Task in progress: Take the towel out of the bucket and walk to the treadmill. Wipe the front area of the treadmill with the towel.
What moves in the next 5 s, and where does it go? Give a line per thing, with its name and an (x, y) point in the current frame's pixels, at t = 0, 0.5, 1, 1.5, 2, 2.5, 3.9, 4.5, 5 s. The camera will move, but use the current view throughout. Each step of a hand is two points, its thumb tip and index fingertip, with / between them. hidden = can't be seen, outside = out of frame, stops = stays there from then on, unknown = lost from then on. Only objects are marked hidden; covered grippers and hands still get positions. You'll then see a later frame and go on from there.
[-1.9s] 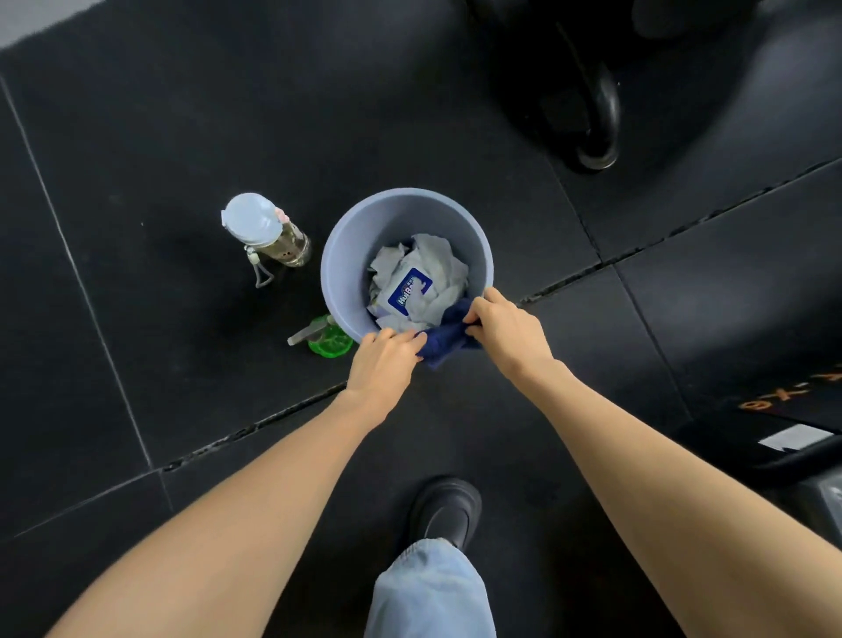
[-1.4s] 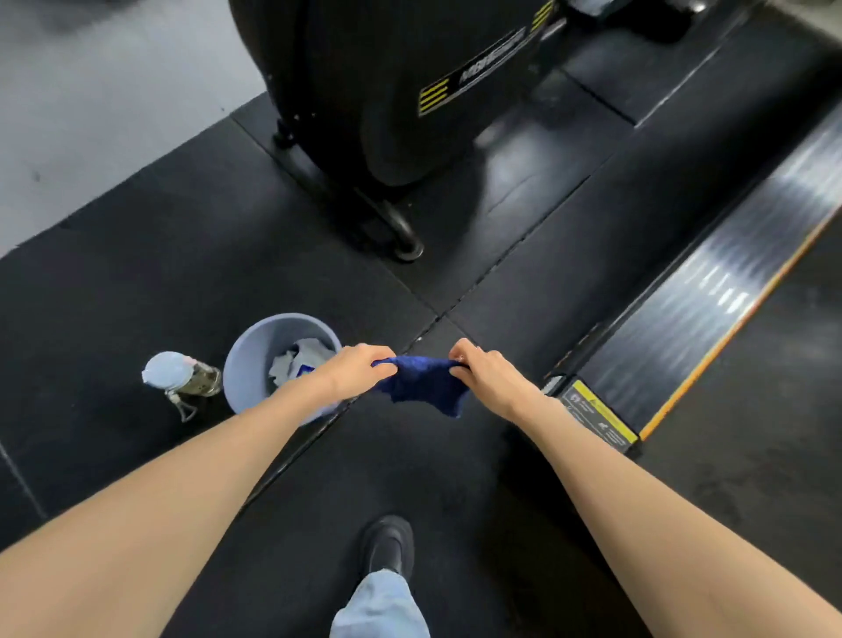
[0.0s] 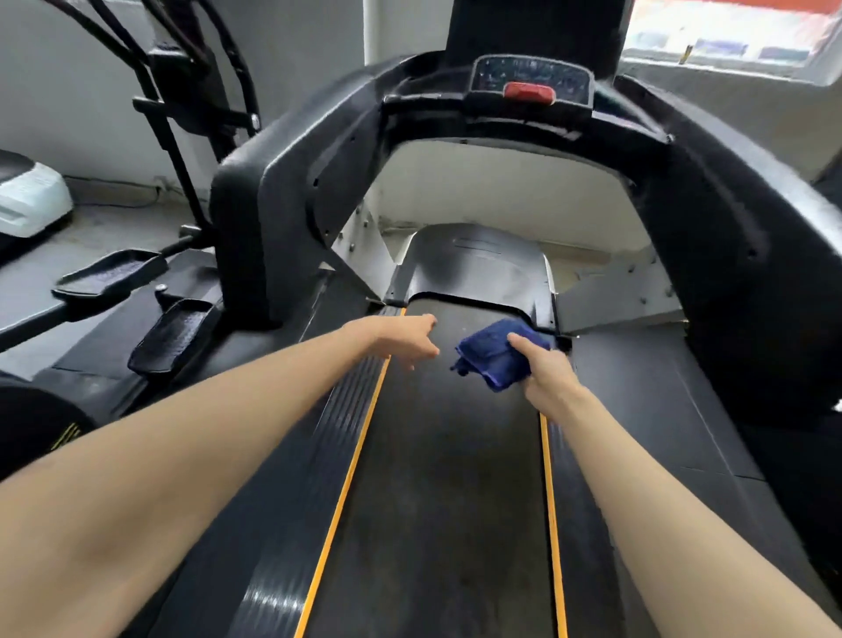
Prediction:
blue towel: (496, 353) (543, 234) (481, 296) (456, 307) (439, 315) (433, 307) (441, 309) stops
left hand: (435, 351)/(431, 325) (467, 206)/(481, 213) (437, 297)/(441, 302) (426, 314)/(424, 315) (416, 319)/(420, 309) (422, 322)/(416, 310) (429, 314)/(429, 315) (428, 316)/(426, 317) (422, 323)/(428, 318)
right hand: (506, 340)/(511, 344) (549, 228)/(544, 232) (485, 296)/(486, 291) (448, 310)/(455, 304) (432, 316)/(427, 309) (431, 310)/(423, 303) (435, 313)/(430, 307) stops

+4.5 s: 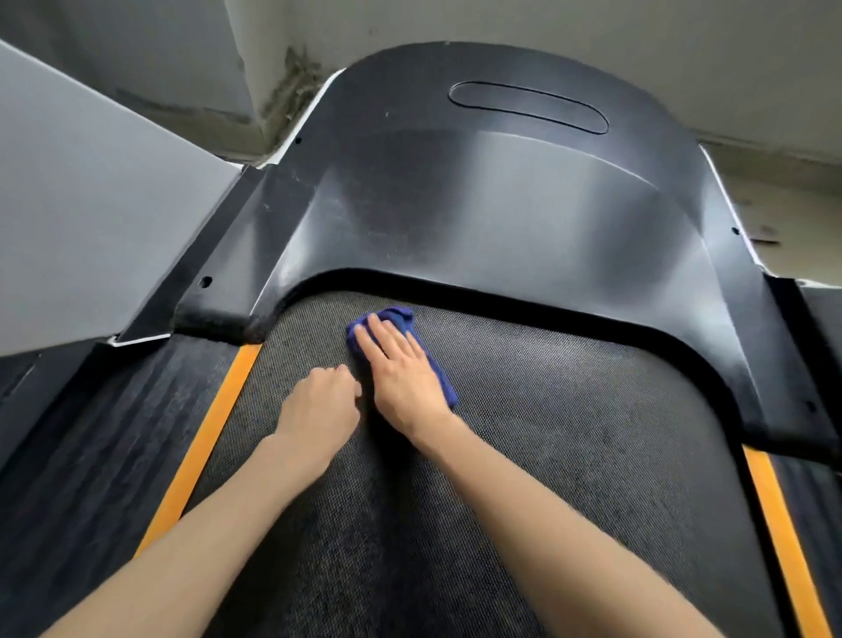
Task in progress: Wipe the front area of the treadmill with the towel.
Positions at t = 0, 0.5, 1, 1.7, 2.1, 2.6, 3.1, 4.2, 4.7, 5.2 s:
blue towel: (399, 351) (408, 367) (394, 377) (395, 323) (402, 332) (377, 346) (316, 384) (310, 423) (463, 389) (517, 410)
left hand: (346, 385)/(344, 379) (326, 408)/(356, 370) (336, 418)/(363, 369) (271, 452)/(277, 396) (270, 459)/(276, 404) (283, 472)/(277, 406) (279, 467)/(275, 399) (241, 515)/(250, 477) (253, 505)/(250, 518) (314, 487)/(315, 454)
right hand: (376, 367)/(359, 329) (382, 377)/(370, 339) (381, 393)/(362, 351) (377, 325)/(366, 290) (390, 343)/(377, 310) (365, 372)/(341, 322) (302, 413)/(270, 371) (335, 451)/(296, 425) (470, 426)/(449, 383) (518, 442)/(503, 404)

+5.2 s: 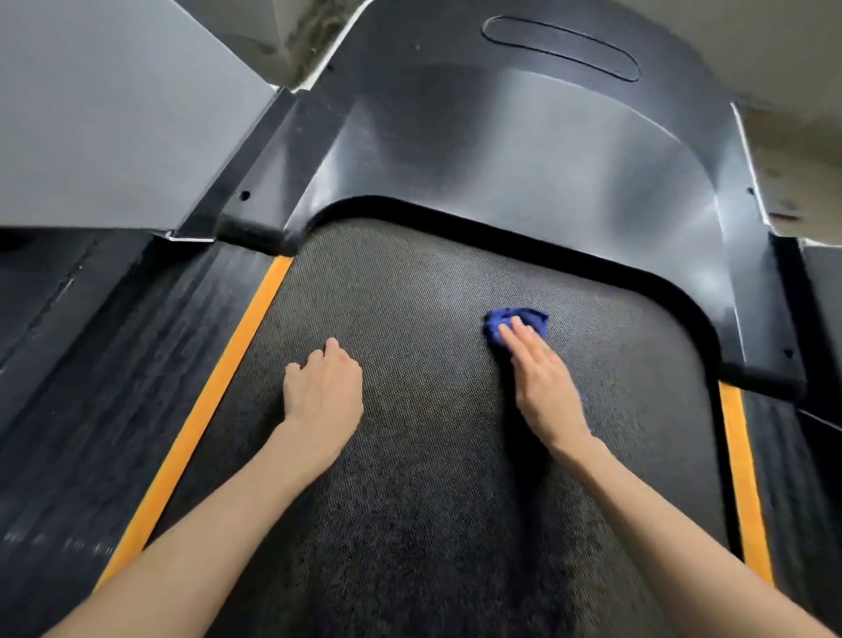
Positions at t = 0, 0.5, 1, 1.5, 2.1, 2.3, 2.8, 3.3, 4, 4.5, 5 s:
blue towel: (520, 335) (507, 352) (601, 351) (507, 270) (628, 314) (660, 331) (649, 372) (639, 399) (652, 388) (673, 458) (535, 455)
left hand: (339, 377)/(340, 354) (347, 365)/(344, 364) (383, 374)/(411, 344) (431, 359)/(446, 328) (433, 337)/(437, 331) (435, 340)/(437, 327) (435, 365)/(440, 336) (432, 358)/(438, 340) (429, 365)/(445, 335) (431, 359)/(442, 334) (436, 338)/(430, 329)
right hand: (518, 363)/(508, 331) (505, 387)/(489, 351) (589, 376)/(588, 337) (512, 302)/(495, 263) (615, 335)/(619, 305) (651, 356)/(644, 321) (637, 394)/(620, 355) (635, 428)/(608, 387) (662, 420)/(638, 381) (666, 501)/(652, 442) (528, 493)/(494, 449)

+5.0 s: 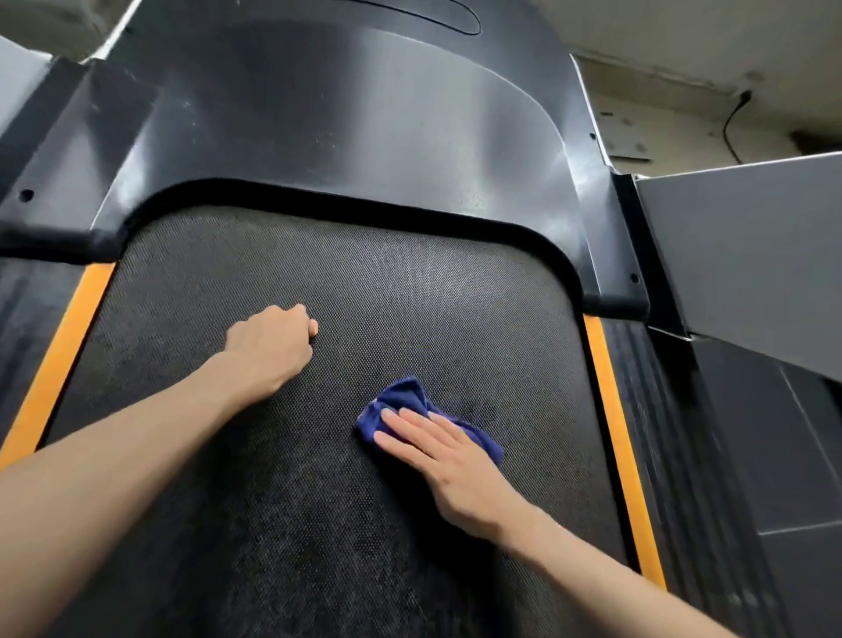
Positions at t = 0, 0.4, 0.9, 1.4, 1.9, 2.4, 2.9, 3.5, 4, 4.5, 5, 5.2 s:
blue towel: (422, 421) (438, 350) (481, 349) (461, 343) (506, 299) (502, 271) (521, 280) (458, 298) (532, 329) (545, 325) (542, 340) (458, 391)
left hand: (300, 324)/(298, 316) (300, 328)/(305, 318) (301, 322)/(318, 319) (306, 320)/(318, 319) (304, 329)/(307, 323) (304, 334)/(300, 321) (299, 353)/(308, 316) (293, 350)/(307, 321) (297, 348)/(303, 327) (299, 371)/(317, 310) (292, 401)/(340, 357) (280, 415)/(321, 367)
right hand: (421, 459)/(381, 425) (434, 378)/(419, 333) (461, 363)/(459, 326) (458, 381)/(441, 323) (484, 319)/(482, 284) (475, 273)/(488, 257) (499, 298)/(508, 259) (454, 329)/(431, 285) (541, 369)/(503, 327) (535, 354)/(513, 315) (540, 363)/(521, 325) (462, 438)/(423, 394)

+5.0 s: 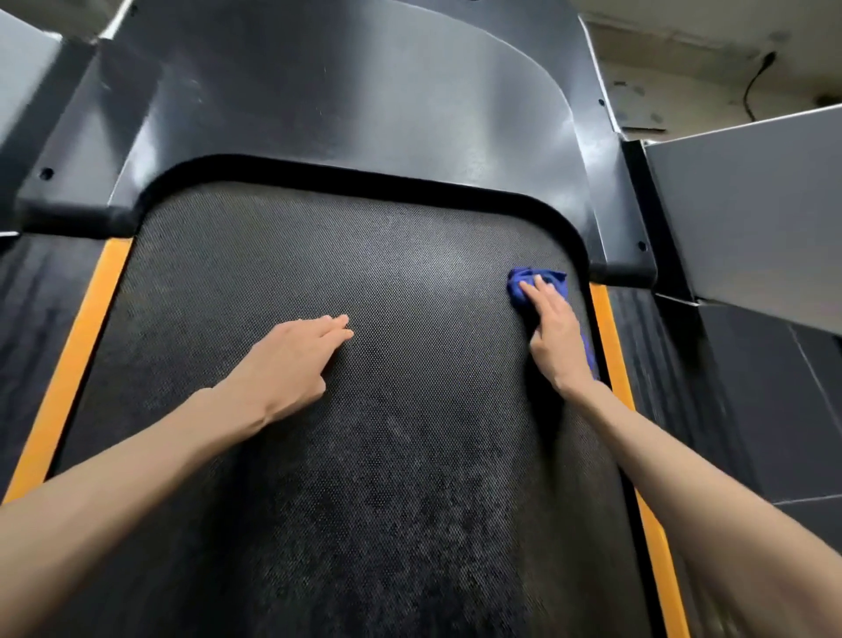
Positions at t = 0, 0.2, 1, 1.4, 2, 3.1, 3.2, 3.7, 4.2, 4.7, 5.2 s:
blue towel: (547, 308) (463, 358) (403, 269) (239, 317) (233, 232) (239, 219) (286, 195) (222, 232) (143, 370) (130, 451) (135, 461)
left hand: (303, 366)/(349, 325) (292, 380)/(330, 335) (232, 392)/(253, 320) (171, 422)/(158, 344) (123, 456)/(134, 369) (146, 448)/(134, 362) (138, 448)/(133, 364) (150, 441)/(141, 362) (110, 533)/(139, 480) (67, 558)/(116, 539) (66, 565)/(118, 540)
right hand: (545, 330)/(526, 295) (468, 402)/(430, 361) (408, 294)/(384, 259) (269, 330)/(222, 329) (226, 253)/(202, 230) (247, 246)/(218, 216) (295, 219)/(280, 182) (225, 270)/(198, 244) (167, 408)/(113, 398) (186, 469)/(121, 474) (158, 492)/(110, 491)

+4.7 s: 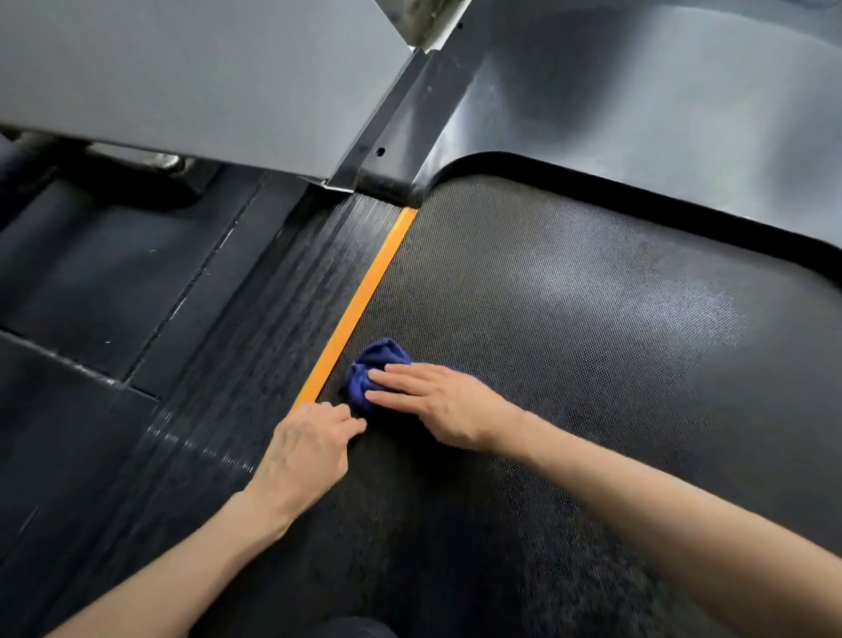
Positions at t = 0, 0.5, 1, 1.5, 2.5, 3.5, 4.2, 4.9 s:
blue towel: (384, 374) (382, 383) (403, 367) (486, 341) (496, 366) (547, 329) (448, 438) (517, 442)
left hand: (339, 433)/(359, 434) (336, 437)/(358, 435) (344, 430)/(356, 433) (342, 421)/(373, 408) (358, 403)/(380, 395) (357, 396)/(379, 395) (363, 393)/(382, 393) (398, 407)/(427, 393)
right hand: (417, 404)/(373, 388) (393, 412)/(361, 397) (403, 390)/(386, 375) (511, 381)/(478, 346) (473, 398)/(465, 369) (532, 339)/(526, 298) (446, 484)/(419, 434) (535, 484)/(498, 436)

